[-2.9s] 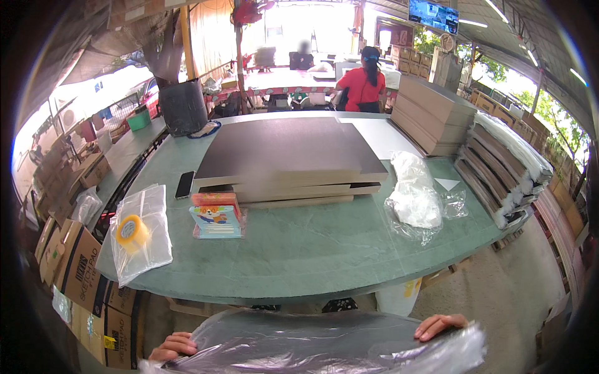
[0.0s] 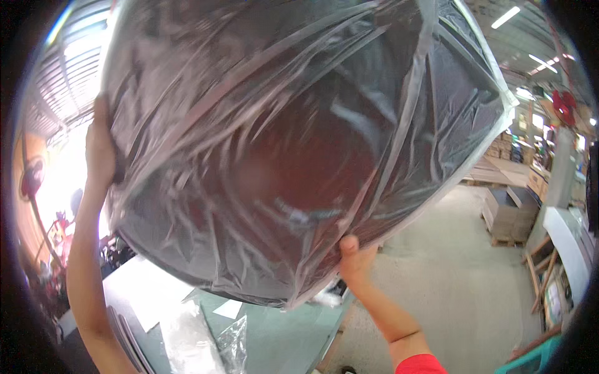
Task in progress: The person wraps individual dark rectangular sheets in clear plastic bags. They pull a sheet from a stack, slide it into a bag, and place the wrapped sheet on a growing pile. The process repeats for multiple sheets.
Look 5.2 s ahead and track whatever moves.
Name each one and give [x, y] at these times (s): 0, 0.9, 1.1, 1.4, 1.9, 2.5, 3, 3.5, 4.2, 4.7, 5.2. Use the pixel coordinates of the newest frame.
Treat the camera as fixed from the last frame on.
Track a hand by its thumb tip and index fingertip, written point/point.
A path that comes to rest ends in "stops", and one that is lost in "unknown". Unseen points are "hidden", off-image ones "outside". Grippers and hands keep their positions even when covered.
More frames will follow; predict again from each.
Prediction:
plastic-wrapped bundle of dark sheets: [285, 145] [281, 202] [287, 197] [282, 198] [273, 187] [258, 187] stops
left hand: [92, 106]/[98, 101] [238, 166]/[231, 171] [223, 163]/[213, 166] [223, 198]/[229, 204] [216, 204]/[209, 213] outside unknown
right hand: [338, 238]/[356, 208] [324, 173]/[320, 184] [331, 170]/[325, 179] [327, 170]/[319, 177] [332, 171]/[323, 174] unknown

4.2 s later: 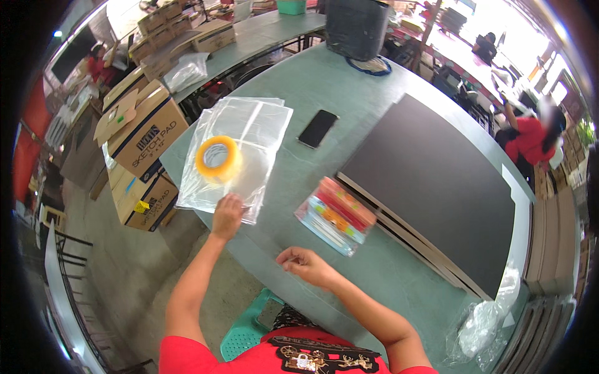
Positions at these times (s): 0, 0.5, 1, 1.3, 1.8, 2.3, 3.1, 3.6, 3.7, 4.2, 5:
roll of yellowish packing tape: [217, 158] [217, 158] [233, 159] [225, 154] [248, 165] [235, 166] [223, 156] stops
flat bunch of clear plastic bags: [245, 159] [239, 152] [285, 161] [276, 167] [270, 174] [275, 201] [266, 189] [276, 205] [274, 207] [266, 214] [391, 241]
pile of folded clear plastic bags: [234, 164] [219, 150] [219, 151] [217, 161] [225, 171] [236, 170] [239, 168] [239, 164] [238, 164] [241, 153] [247, 160]
left hand: [244, 210]/[240, 199] [252, 202]/[242, 184] [236, 200]/[239, 170] [237, 191]/[236, 166] [268, 187]/[274, 178] [268, 185]/[274, 178] [278, 128]/[274, 126] [298, 149]/[301, 142] [295, 138]/[296, 130] [299, 169]/[299, 165] [276, 165]/[275, 159]
right hand: [284, 269]/[279, 262] [259, 185]/[257, 183] [315, 139]/[312, 139] [287, 145]/[294, 145] [272, 210]/[283, 198] [267, 242]/[278, 234] [254, 222]/[270, 228] [262, 189]/[276, 177] [263, 197]/[273, 183] [260, 186]/[267, 186] [430, 276]/[430, 264]

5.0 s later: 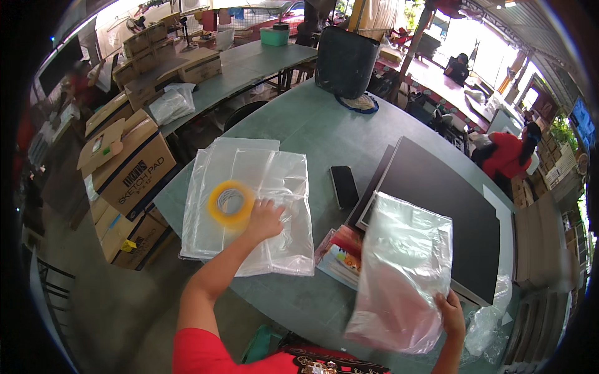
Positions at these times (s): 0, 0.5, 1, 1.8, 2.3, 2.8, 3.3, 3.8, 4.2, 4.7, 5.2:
flat bunch of clear plastic bags: [402, 273] [416, 338] [406, 349] [406, 325] [399, 320] [396, 318] [393, 317] [395, 318] [395, 317] [406, 323] [400, 321]
left hand: [281, 213]/[280, 206] [364, 281]/[369, 273] [384, 324]/[379, 303] [329, 317]/[337, 308] [415, 313]/[420, 310] [440, 307]/[443, 295] [438, 305]/[435, 294] [440, 304]/[435, 294] [440, 301]/[438, 292] [443, 319]/[441, 316] [440, 336]/[438, 333]
right hand: [439, 296]/[436, 286] [436, 332]/[446, 326] [437, 342]/[451, 336] [423, 351]/[430, 340] [430, 327]/[432, 317] [429, 329]/[434, 319] [430, 326]/[430, 322] [428, 336]/[432, 331] [453, 337]/[453, 333] [449, 339]/[441, 342] [440, 340]/[442, 341]

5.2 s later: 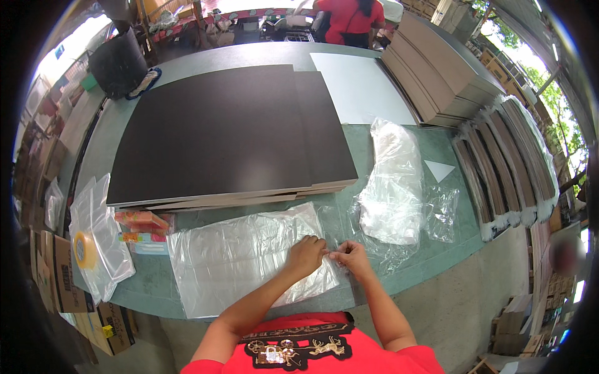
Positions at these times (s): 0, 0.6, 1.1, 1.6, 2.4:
left hand: [326, 252]/[321, 248] [300, 244]/[295, 244] [310, 256]/[305, 253] [312, 258]/[307, 256] [311, 266]/[305, 264]
right hand: [332, 255]/[338, 255] [346, 254]/[347, 247] [350, 249]/[348, 239] [344, 245]/[345, 232] [326, 267]/[329, 243]

